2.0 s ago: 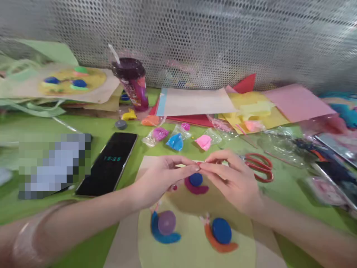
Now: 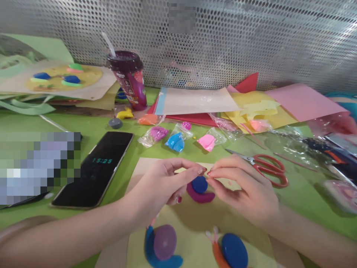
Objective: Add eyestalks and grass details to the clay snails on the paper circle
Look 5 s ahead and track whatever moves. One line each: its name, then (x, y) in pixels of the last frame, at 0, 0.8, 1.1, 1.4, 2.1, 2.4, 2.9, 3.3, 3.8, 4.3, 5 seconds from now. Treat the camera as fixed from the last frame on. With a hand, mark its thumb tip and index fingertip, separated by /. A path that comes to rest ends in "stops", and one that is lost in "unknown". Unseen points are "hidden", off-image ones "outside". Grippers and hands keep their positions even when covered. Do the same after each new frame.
tiny reddish-brown clay piece: (205, 171) (199, 165) (203, 169) (203, 171) (203, 171) (202, 170) (204, 171) (216, 196) (215, 219) (216, 223) (215, 219)
left hand: (203, 165)/(202, 174) (197, 159)/(193, 173) (199, 163)/(195, 177) (201, 165)/(195, 180) (199, 167)/(196, 180) (198, 166)/(195, 179) (200, 167)/(199, 179) (212, 190)/(209, 198) (218, 229)/(222, 237) (220, 232)/(223, 245) (220, 232)/(221, 242)
right hand: (211, 179)/(209, 176) (220, 221)/(218, 225) (219, 228)/(218, 231) (221, 230)/(215, 234) (224, 227)/(211, 229) (232, 230)/(217, 237) (232, 226)/(216, 232) (231, 200)/(220, 203) (226, 218)/(216, 216) (228, 226)/(223, 226) (224, 226)/(216, 222)

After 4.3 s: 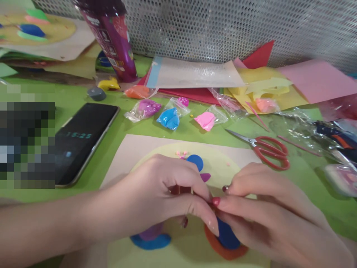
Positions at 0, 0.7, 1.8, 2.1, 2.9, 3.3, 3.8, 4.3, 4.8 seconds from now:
tiny reddish-brown clay piece: (212, 205) (211, 201) (212, 200) (212, 199) (210, 193) stops
left hand: (216, 214)/(218, 229) (216, 214)/(216, 225) (217, 212)/(218, 220) (216, 211)/(216, 220) (214, 201)/(215, 210) (210, 200)/(216, 212) (211, 203)/(217, 216) (212, 202)/(218, 216) (215, 201)/(218, 213)
right hand: (226, 209)/(221, 209) (221, 208)/(212, 204) (221, 204)/(209, 203) (225, 205)/(218, 206) (226, 195)/(211, 194) (223, 195)/(212, 199) (223, 199)/(212, 199) (225, 197)/(214, 196) (223, 197)/(214, 200)

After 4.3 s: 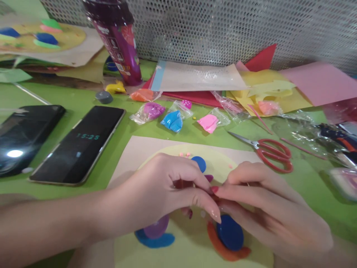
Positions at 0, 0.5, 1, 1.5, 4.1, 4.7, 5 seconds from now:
left hand: (215, 203)/(221, 216) (217, 202)/(221, 213) (217, 202)/(221, 214) (215, 203)/(220, 214) (213, 179)/(209, 191) (213, 178)/(209, 190) (213, 176)/(211, 187)
right hand: (227, 198)/(217, 197) (225, 198)/(217, 201) (224, 198)/(217, 198) (223, 198)/(217, 200) (210, 206)/(202, 214) stops

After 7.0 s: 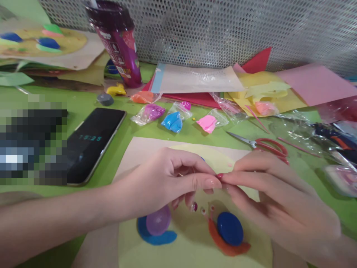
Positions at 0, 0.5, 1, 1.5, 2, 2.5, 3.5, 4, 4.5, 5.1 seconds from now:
tiny reddish-brown clay piece: (219, 179) (216, 175) (217, 179) (215, 177) (216, 180) (217, 180) (187, 121) (186, 123) (185, 124) (187, 127)
left hand: (216, 177)/(215, 187) (215, 177)/(213, 187) (219, 178)/(214, 188) (221, 179)/(212, 191) (219, 180)/(214, 190) (215, 180)/(208, 187) (183, 124)/(184, 129) (183, 130)/(185, 130) (184, 127)/(183, 134) (183, 130)/(185, 134)
right hand: (230, 175)/(224, 181) (231, 175)/(219, 178) (227, 175)/(219, 179) (225, 176)/(218, 178) (227, 175)/(220, 179) (224, 178)/(219, 180) (192, 147)/(186, 148) (192, 148)/(184, 151) (190, 149)/(183, 152) (197, 147)/(192, 155)

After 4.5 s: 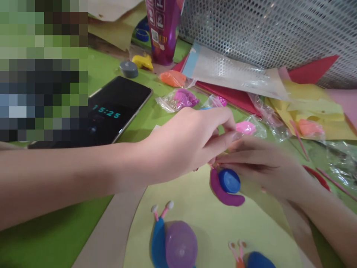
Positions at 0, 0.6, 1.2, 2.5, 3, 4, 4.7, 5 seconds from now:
tiny reddish-brown clay piece: (237, 132) (237, 136) (232, 146) (227, 159) (251, 163) (251, 166) (255, 166) (254, 166)
left hand: (236, 137)/(227, 144) (231, 140)/(229, 144) (227, 149)/(222, 151) (224, 160)/(217, 163) (248, 165)/(237, 174) (257, 165)/(255, 176) (256, 166)/(253, 178) (254, 164)/(250, 177)
right hand: (227, 163)/(214, 163) (240, 165)/(228, 172) (244, 166)/(229, 172) (261, 149)/(235, 151) (269, 171)/(263, 168) (263, 176)/(262, 173) (269, 173)/(269, 169) (267, 172)/(269, 171)

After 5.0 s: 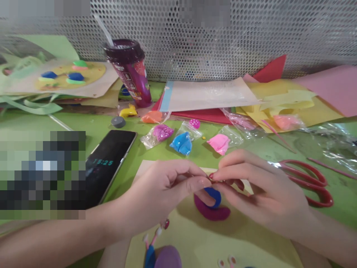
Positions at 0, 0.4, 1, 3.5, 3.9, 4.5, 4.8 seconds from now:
tiny reddish-brown clay piece: (210, 179) (210, 176) (200, 179) hidden hidden hidden hidden
left hand: (209, 178)/(215, 188) (199, 156)/(199, 168) (186, 141)/(189, 154) (181, 136)/(185, 151) (180, 136)/(185, 153) (180, 136)/(182, 151) (180, 136)/(183, 150)
right hand: (220, 182)/(214, 182) (219, 178)/(211, 179) (209, 180)/(202, 182) unknown

